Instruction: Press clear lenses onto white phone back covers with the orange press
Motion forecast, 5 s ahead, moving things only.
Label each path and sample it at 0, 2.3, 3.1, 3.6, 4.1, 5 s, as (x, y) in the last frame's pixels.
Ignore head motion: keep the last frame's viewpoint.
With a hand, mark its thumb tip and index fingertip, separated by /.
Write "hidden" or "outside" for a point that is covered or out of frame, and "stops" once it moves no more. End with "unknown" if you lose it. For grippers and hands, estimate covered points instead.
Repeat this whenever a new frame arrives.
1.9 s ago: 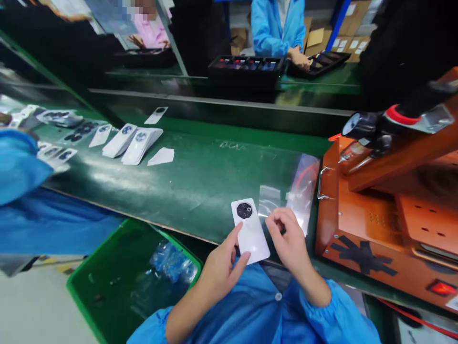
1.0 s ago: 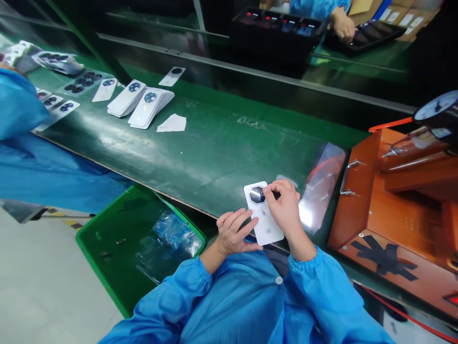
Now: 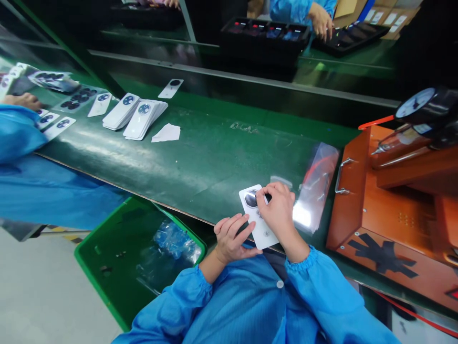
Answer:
white phone back cover: (259, 218) outside (442, 217) (446, 221) (447, 230) (447, 230)
white phone back cover: hidden hidden (337, 307) (349, 319) (358, 292) (376, 294)
right hand: (260, 193)/(259, 197) outside outside (455, 261)/outside outside outside

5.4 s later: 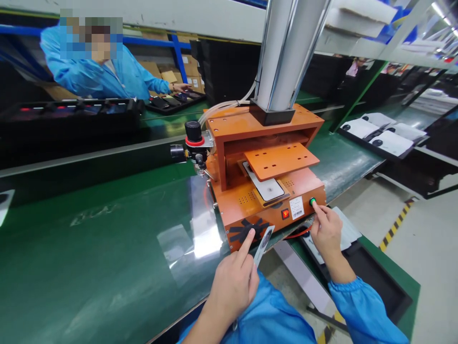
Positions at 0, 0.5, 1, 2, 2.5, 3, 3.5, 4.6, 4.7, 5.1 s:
white phone back cover: (261, 252) (267, 276) (339, 248) (316, 246) (312, 247) (314, 239) (316, 237) (311, 236) (311, 237) hidden
left hand: (252, 266)/(250, 274) (256, 291)/(264, 292) (216, 290)/(221, 284) (214, 284)/(214, 279) (214, 283)/(215, 278) (213, 283)/(214, 280) (214, 281)/(215, 278) (216, 280)/(218, 277) (216, 280)/(219, 278) (179, 285)/(184, 275)
right hand: (316, 214)/(313, 202) (283, 294)/(274, 269) (343, 254)/(341, 253) (317, 244)/(326, 235) (314, 245)/(328, 238) (314, 245)/(318, 241) (318, 243)/(322, 235) (310, 239)/(318, 228) (306, 238)/(310, 232) (249, 288)/(249, 295)

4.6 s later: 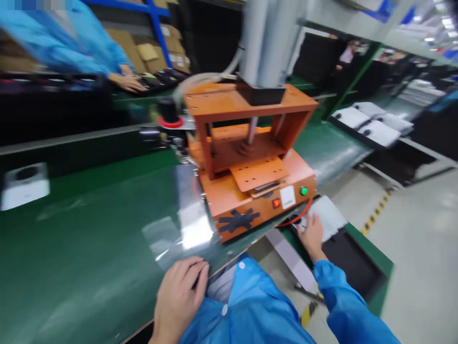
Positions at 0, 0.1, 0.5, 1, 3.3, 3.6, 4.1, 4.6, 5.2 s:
white phone back cover: (25, 186) (25, 186) (25, 186) (25, 186) (79, 161) (113, 258) (158, 281) (165, 269) (159, 273)
clear lens film: hidden hidden hidden (155, 229) (176, 264) (176, 265) (147, 236) (143, 259) (147, 256)
left hand: (206, 269)/(209, 266) (206, 269)/(210, 266) (167, 275)/(172, 265) (162, 234)/(159, 224) (63, 171)/(58, 163) (99, 281)/(107, 259) (177, 312)/(150, 290) (192, 297)/(170, 276) (192, 298)/(170, 276)
right hand: (302, 227)/(309, 217) (298, 227)/(301, 221) (240, 275)/(240, 281) (162, 222)/(164, 224) (194, 259)/(190, 265) (191, 267)/(184, 270) (156, 235)/(162, 238) (148, 249)/(153, 254) (157, 245)/(158, 249)

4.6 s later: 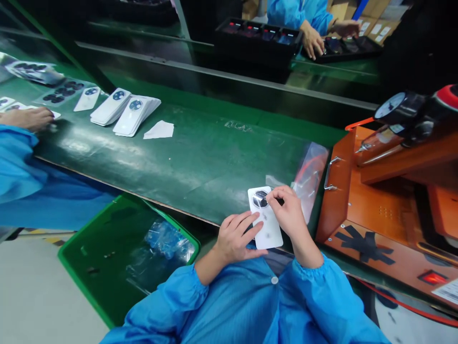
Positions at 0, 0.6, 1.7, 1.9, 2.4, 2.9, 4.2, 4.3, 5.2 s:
white phone back cover: hidden hidden (436, 217) (436, 217) hidden hidden (328, 307) (330, 300) (346, 306)
white phone back cover: (266, 218) (265, 217) (268, 223) (330, 261) (454, 281) outside (422, 217) (423, 217) (414, 220)
left hand: (266, 253)/(264, 225) (264, 253)/(264, 225) (263, 253)/(265, 228) (305, 286)/(313, 244) outside outside (341, 321)/(324, 317) (336, 316)/(329, 312) (355, 322)/(348, 318)
right hand: (268, 196)/(266, 201) (270, 197)/(267, 200) (266, 263)/(269, 235) (332, 287)/(322, 267) (442, 317)/outside outside (450, 261)/(430, 225) (453, 259)/(433, 225) outside

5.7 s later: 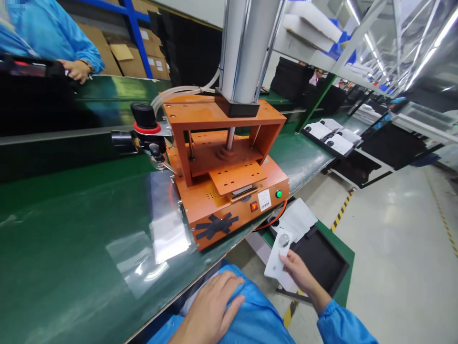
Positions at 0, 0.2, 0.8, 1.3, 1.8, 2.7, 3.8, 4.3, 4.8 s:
white phone back cover: (278, 254) (292, 234) (283, 229) hidden hidden hidden hidden hidden hidden
clear lens film: hidden hidden hidden hidden (121, 279) (112, 264) hidden hidden hidden
left hand: (240, 299)/(245, 284) (199, 298)/(205, 285) (157, 283)/(148, 259) (151, 284)/(148, 266) (63, 329)/(76, 309) (119, 256)/(113, 241) (127, 249)/(119, 234) (127, 250)/(117, 244) (125, 250)/(115, 243)
right hand: (281, 254)/(273, 253) (292, 235)/(294, 238) (282, 229)/(285, 225) (258, 249)/(254, 246) (139, 273)/(128, 274) (127, 258)/(120, 256) unknown

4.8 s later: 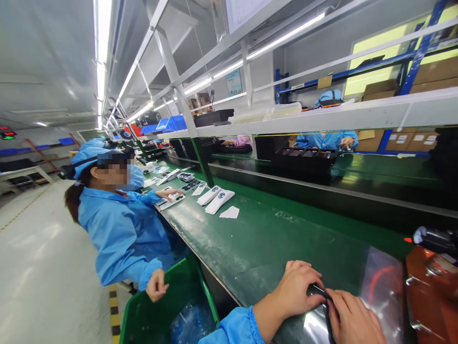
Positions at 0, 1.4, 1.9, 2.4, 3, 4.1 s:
right hand: (333, 302)/(329, 293) outside outside unknown

